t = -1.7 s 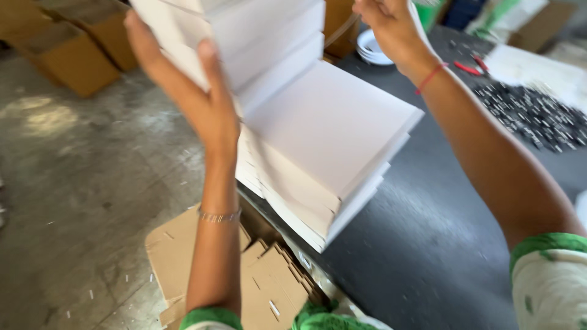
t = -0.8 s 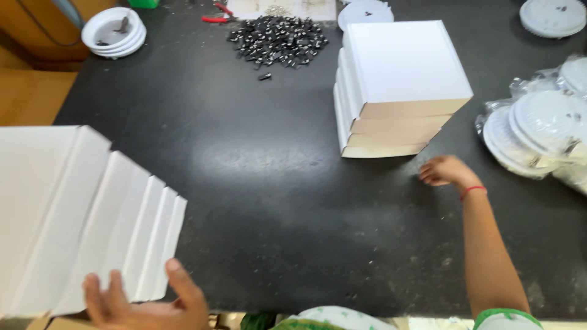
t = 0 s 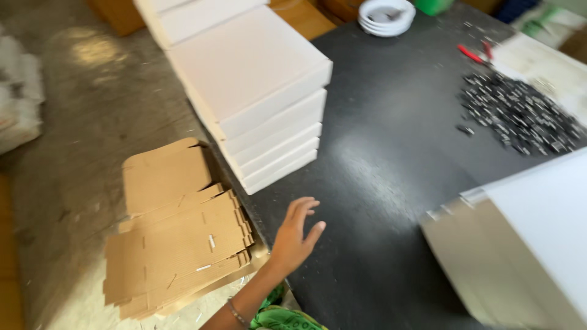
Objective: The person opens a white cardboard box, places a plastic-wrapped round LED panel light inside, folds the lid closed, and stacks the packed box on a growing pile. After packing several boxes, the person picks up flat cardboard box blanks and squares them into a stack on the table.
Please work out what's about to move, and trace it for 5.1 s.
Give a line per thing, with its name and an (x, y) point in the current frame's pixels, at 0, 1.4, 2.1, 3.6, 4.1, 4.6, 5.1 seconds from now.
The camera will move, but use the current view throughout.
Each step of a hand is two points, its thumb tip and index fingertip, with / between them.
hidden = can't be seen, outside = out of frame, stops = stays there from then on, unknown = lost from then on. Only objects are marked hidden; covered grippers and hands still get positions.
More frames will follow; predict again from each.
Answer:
stack of closed white cardboard boxes: (523, 252) (185, 191) outside (242, 10) outside outside (247, 28)
left hand: (320, 222)/(313, 202) (222, 267)/(220, 190) (194, 76)/(186, 67) (256, 121)/(191, 87) (211, 56)/outside (211, 3)/outside (234, 4)/outside
right hand: (564, 269)/(554, 262) (449, 193)/(437, 159) outside (345, 51)/(334, 43) outside outside outside

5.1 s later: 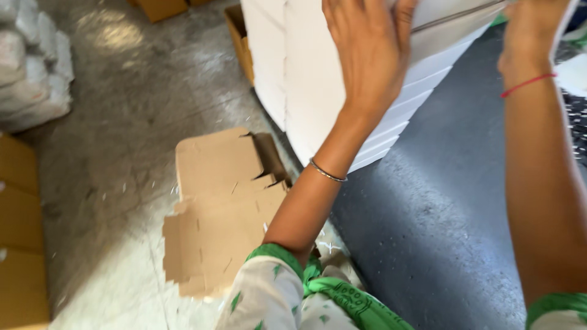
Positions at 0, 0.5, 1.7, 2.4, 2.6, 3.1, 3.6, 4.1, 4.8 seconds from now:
stack of closed white cardboard boxes: (417, 23) (316, 116) stops
bunch of flat brown cardboard box blanks: (223, 209) (223, 209) (220, 205) (223, 199) (217, 197) (219, 209) (219, 209) (221, 205) (224, 203)
left hand: outside (293, 246)/(281, 224) (180, 240)/(162, 229) (225, 198)/(206, 182) (250, 191)/(237, 168) (293, 278)/(275, 248) (221, 283)/(211, 269) (188, 248)/(180, 251) (175, 254)/(176, 257)
right hand: outside (372, 165)/(397, 147) (315, 241)/(321, 228) (234, 260)/(249, 239) (245, 299)/(249, 279) outside (302, 301)/(306, 293) (280, 214)/(302, 214) (293, 212)/(299, 219)

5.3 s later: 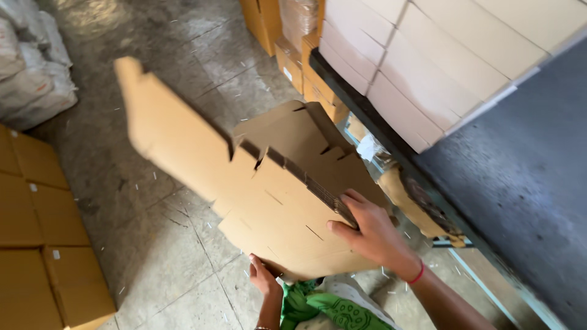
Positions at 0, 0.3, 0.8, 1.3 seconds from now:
bunch of flat brown cardboard box blanks: (252, 192) (244, 221) (461, 236) outside
left hand: (250, 251)/(260, 248) (277, 259)/(288, 254) (374, 255)/(369, 255) (509, 224)/(502, 210)
right hand: (331, 227)/(338, 204) (390, 313)/(389, 287) outside outside

